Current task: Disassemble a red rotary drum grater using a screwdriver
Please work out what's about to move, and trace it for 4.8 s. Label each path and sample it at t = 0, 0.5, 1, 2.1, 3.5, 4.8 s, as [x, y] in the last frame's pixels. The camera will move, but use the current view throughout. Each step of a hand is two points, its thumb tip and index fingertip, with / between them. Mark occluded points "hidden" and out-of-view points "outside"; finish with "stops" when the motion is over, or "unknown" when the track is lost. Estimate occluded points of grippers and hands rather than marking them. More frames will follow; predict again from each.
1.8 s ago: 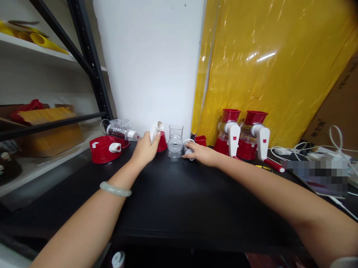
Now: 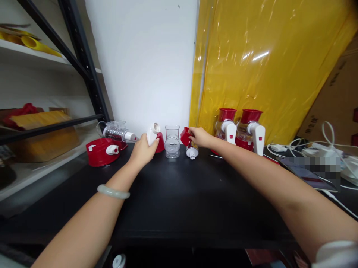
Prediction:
white crank handle: [152, 134] [151, 134] [152, 133] [152, 134] [174, 145] [171, 148]
red food pusher: [185, 136] [186, 143] [186, 145] stops
metal grater drum with white ends: [191, 151] [191, 151] [191, 151] [205, 144] stops
black and yellow screwdriver: hidden hidden hidden hidden [243, 161] [258, 179]
left hand: [158, 140]/[152, 140] [157, 140]/[151, 140] [157, 139]/[152, 140] [158, 140]/[152, 140] [179, 152]/[174, 151] [176, 155]/[172, 153]
right hand: [186, 138]/[187, 134] [187, 147]/[187, 142] [186, 152]/[185, 147] [204, 150]/[203, 144] [263, 157]/[262, 161] [273, 188]/[265, 180]

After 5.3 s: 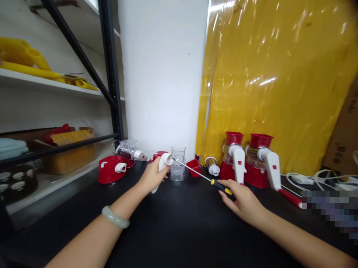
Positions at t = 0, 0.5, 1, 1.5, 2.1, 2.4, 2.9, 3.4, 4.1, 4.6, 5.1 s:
white crank handle: [163, 165] [166, 169] [167, 171] [167, 171] [167, 171] [168, 171] [167, 170] [167, 172] [164, 168] [168, 171] [168, 171]
black and yellow screwdriver: [213, 182] [215, 187] [217, 188] [217, 189] [216, 188] [215, 189] [212, 189] [215, 186] [214, 189] [216, 189] [218, 189]
left hand: [170, 166]/[169, 161] [174, 171]/[171, 164] [174, 174]/[171, 168] [174, 175]/[172, 169] [173, 174]/[171, 169] [172, 174]/[171, 169] [170, 175]/[169, 170] [172, 176]/[171, 171] [170, 173]/[170, 164] [170, 175]/[171, 170] [173, 175]/[172, 169]
right hand: [223, 191]/[218, 183] [226, 199]/[220, 189] [228, 199]/[223, 190] [228, 199]/[224, 191] [228, 199]/[223, 190] [225, 198]/[221, 191] [221, 195]/[221, 186] [228, 193]/[224, 187] [235, 201]/[222, 201] [230, 182]/[225, 189] [229, 201]/[226, 196]

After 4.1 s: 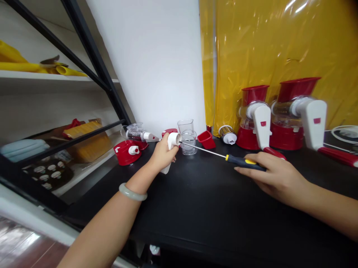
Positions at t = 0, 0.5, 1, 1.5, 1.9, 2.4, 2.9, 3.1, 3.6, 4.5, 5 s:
black and yellow screwdriver: [227, 158] [230, 157] [232, 158] [232, 157] [231, 154] [234, 156] [234, 152] [234, 151] stops
right hand: [254, 168]/[238, 169] [247, 148]/[241, 157] [247, 168]/[243, 164] [249, 154]/[250, 167] [247, 160]/[251, 152] [251, 160]/[248, 159] [260, 141]/[251, 151] [255, 151]/[252, 152] [268, 138]/[256, 143] [256, 147]/[252, 148] [263, 141]/[258, 144]

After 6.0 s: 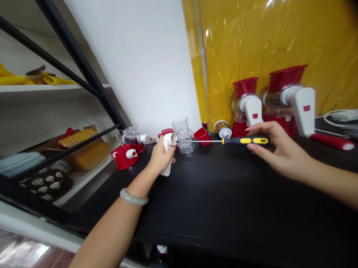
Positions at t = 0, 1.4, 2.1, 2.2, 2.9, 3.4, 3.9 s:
black and yellow screwdriver: [223, 141] [226, 142] [228, 141] [228, 142] [230, 145] [227, 141] [224, 139]
right hand: [248, 144]/[250, 133] [249, 144]/[251, 132] [253, 144]/[264, 120] [261, 133]/[263, 122] [261, 133]/[258, 128] [248, 145]/[256, 124] [252, 143]/[252, 131]

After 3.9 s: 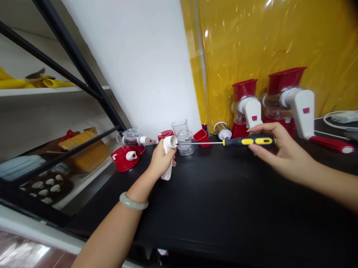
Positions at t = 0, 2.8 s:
black and yellow screwdriver: [224, 142] [226, 161]
left hand: [177, 151]/[172, 144] [160, 147]/[166, 145]
right hand: [251, 146]/[251, 135] [238, 172]/[230, 164]

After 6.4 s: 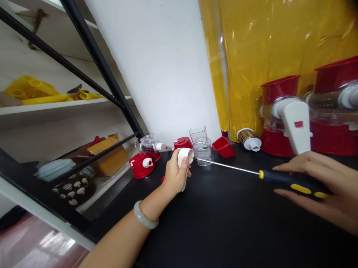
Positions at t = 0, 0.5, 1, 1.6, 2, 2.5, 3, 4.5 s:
white crank handle: [184, 162] [183, 163] [182, 162] [182, 162] [183, 162] [182, 162] [182, 162] [196, 167]
black and yellow screwdriver: hidden [258, 169] [253, 170] [254, 171] [255, 173] [252, 171] [254, 175] hidden
left hand: [186, 157]/[187, 154] [183, 155]/[186, 153] [181, 153]/[184, 155] [181, 154]/[184, 155] [182, 154]/[185, 155] [179, 152]/[182, 153] [180, 153]/[183, 155] [201, 170]/[203, 161]

